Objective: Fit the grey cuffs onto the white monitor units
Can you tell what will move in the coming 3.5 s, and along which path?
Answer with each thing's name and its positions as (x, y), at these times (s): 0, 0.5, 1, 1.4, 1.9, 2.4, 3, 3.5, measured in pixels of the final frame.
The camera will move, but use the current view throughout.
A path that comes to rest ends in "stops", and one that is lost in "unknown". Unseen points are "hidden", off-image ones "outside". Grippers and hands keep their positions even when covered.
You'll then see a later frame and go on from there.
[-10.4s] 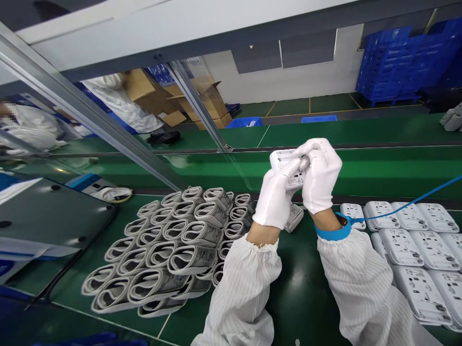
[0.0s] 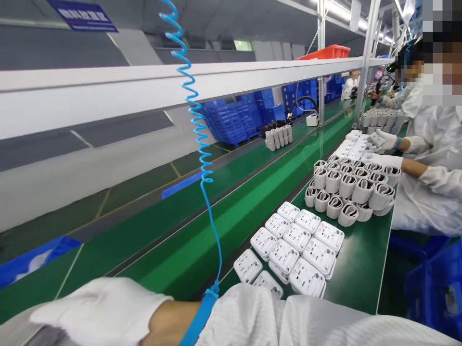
rolled grey cuff: hidden hidden (57, 298) (35, 325) outside outside (83, 312) (96, 302)

